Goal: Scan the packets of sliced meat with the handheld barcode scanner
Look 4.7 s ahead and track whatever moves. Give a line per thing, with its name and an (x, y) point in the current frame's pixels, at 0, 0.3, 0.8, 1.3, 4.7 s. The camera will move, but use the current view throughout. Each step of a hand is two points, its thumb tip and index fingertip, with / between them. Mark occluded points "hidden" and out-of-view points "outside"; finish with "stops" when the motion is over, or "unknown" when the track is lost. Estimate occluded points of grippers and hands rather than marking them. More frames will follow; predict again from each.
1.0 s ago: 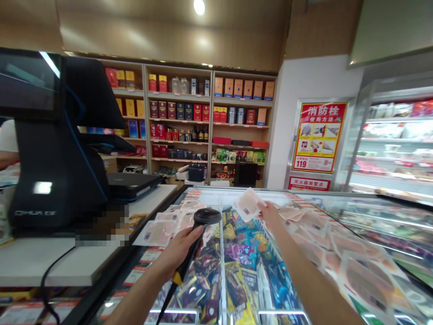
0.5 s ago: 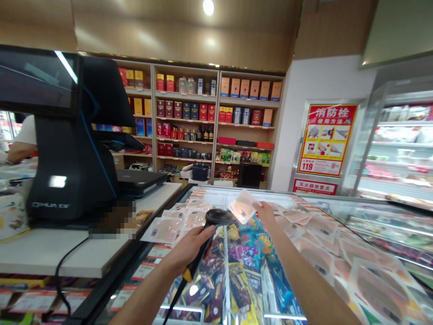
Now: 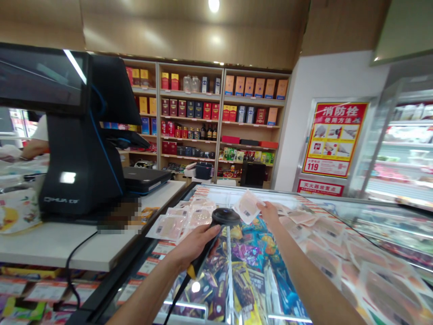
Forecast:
black and yellow barcode scanner: (217, 231) (200, 222) (152, 227) (180, 225) (198, 222)
clear packet of sliced meat: (248, 207) (243, 211) (212, 215) (207, 214) hidden
left hand: (221, 226)/(218, 240) (205, 216)/(202, 230) (159, 219)/(157, 234) (185, 220)/(184, 234) (204, 216)/(202, 231)
right hand: (257, 204)/(258, 205) (253, 208)/(254, 208) (223, 208)/(222, 208) unknown

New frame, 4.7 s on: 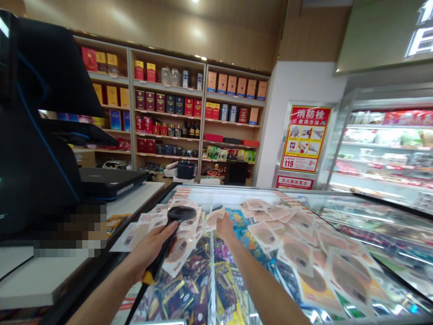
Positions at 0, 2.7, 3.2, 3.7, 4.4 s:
black and yellow barcode scanner: (173, 229) hidden (276, 227) (274, 226) (267, 226)
clear packet of sliced meat: hidden (250, 210) (230, 208) (211, 205) (210, 205)
left hand: (180, 222)/(178, 239) (232, 214)/(228, 206) unknown

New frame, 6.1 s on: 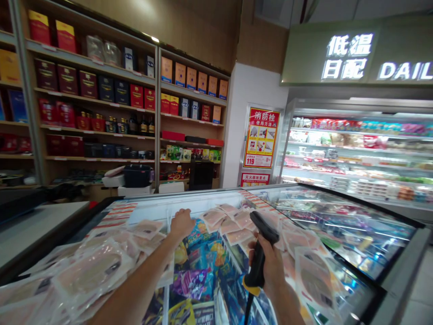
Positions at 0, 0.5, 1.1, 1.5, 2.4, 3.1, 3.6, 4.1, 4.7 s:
black and yellow barcode scanner: (260, 247) (252, 250) (241, 257) (239, 260) (258, 254) (254, 255) (250, 258) (249, 259) (243, 270)
clear packet of sliced meat: (213, 218) (213, 218) (210, 222) (213, 214) (152, 230) stops
left hand: (192, 220)/(190, 214) (219, 229)/(217, 228) (209, 231)/(201, 215) (208, 218)/(207, 203) (151, 216)/(152, 205) (222, 223)/(207, 215) (213, 226)/(204, 213) (213, 227)/(209, 207) (212, 225)/(209, 205)
right hand: (259, 235)/(254, 236) (250, 237)/(246, 243) (242, 242)/(236, 245) (239, 247)/(232, 251) (256, 241)/(253, 248) (251, 241)/(249, 250) (247, 243)/(244, 254) (248, 244)/(243, 247) (241, 253)/(233, 261)

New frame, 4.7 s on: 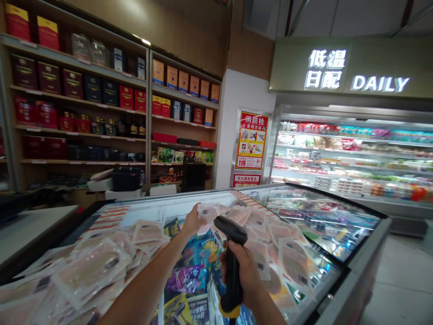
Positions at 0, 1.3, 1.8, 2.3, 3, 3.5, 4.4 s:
black and yellow barcode scanner: (232, 256) (261, 243) (251, 247) (240, 251) (237, 250) (269, 246) (269, 247)
clear packet of sliced meat: (207, 215) (146, 230) (146, 230) (146, 230) (146, 230) hidden hidden
clear packet of sliced meat: hidden hidden (213, 230) (211, 232) (197, 223) (156, 230) (155, 230)
right hand: (231, 242)/(224, 250) (258, 230)/(257, 238) unknown

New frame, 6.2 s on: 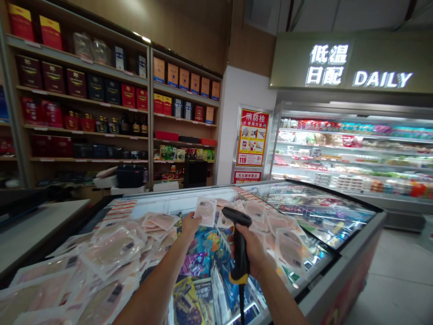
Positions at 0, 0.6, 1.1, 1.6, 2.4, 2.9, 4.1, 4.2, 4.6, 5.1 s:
black and yellow barcode scanner: (239, 239) (235, 239) (244, 239) (252, 241) (282, 237) (259, 242) (237, 242) (237, 242) (238, 240) (260, 238)
clear packet of sliced meat: (206, 211) (199, 215) (171, 221) (151, 236) (150, 233) stops
clear packet of sliced meat: hidden hidden hidden hidden (231, 217) (223, 222) (213, 216) (213, 216) (198, 222) (173, 228)
left hand: (200, 218)/(200, 215) (191, 221)/(193, 218) (162, 225)/(164, 222) (144, 226)/(144, 216) (233, 222)/(232, 222) (217, 223)/(218, 219) (206, 221)/(208, 211) (206, 221)/(208, 211) (190, 223)/(193, 216) (167, 220)/(170, 213)
right hand: (238, 224)/(233, 230) (233, 226)/(229, 232) (241, 227)/(239, 231) (249, 228)/(246, 232) (279, 225)/(277, 230) (256, 229)/(252, 234) (235, 227)/(230, 235) (234, 227)/(230, 235) (234, 227)/(232, 233) (257, 225)/(255, 230)

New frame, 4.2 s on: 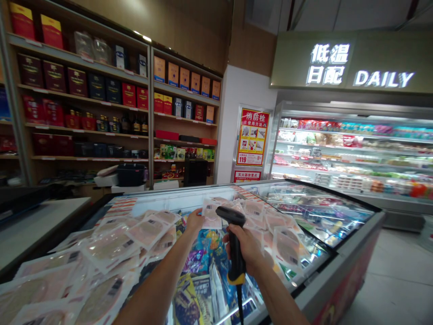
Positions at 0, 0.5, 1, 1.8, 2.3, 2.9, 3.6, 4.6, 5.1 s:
black and yellow barcode scanner: (234, 239) (236, 238) (257, 236) (275, 237) (276, 234) (249, 241) (246, 239) (264, 231) (280, 229)
clear packet of sliced meat: (212, 214) (197, 220) (172, 226) (170, 229) (170, 229) (170, 229) (170, 229) hidden hidden
clear packet of sliced meat: hidden hidden (233, 215) (235, 212) (226, 209) (218, 205) (198, 214) (173, 227) (173, 227)
left hand: (204, 219)/(207, 210) (189, 221)/(192, 214) (166, 218)/(169, 211) (227, 220)/(226, 212) unknown
right hand: (232, 224)/(227, 232) (232, 225)/(230, 231) (254, 223)/(252, 228) (271, 225)/(269, 230) (272, 223)/(270, 228) (246, 227)/(242, 233) (243, 226)/(240, 232) (260, 220)/(259, 224) (277, 218)/(274, 222)

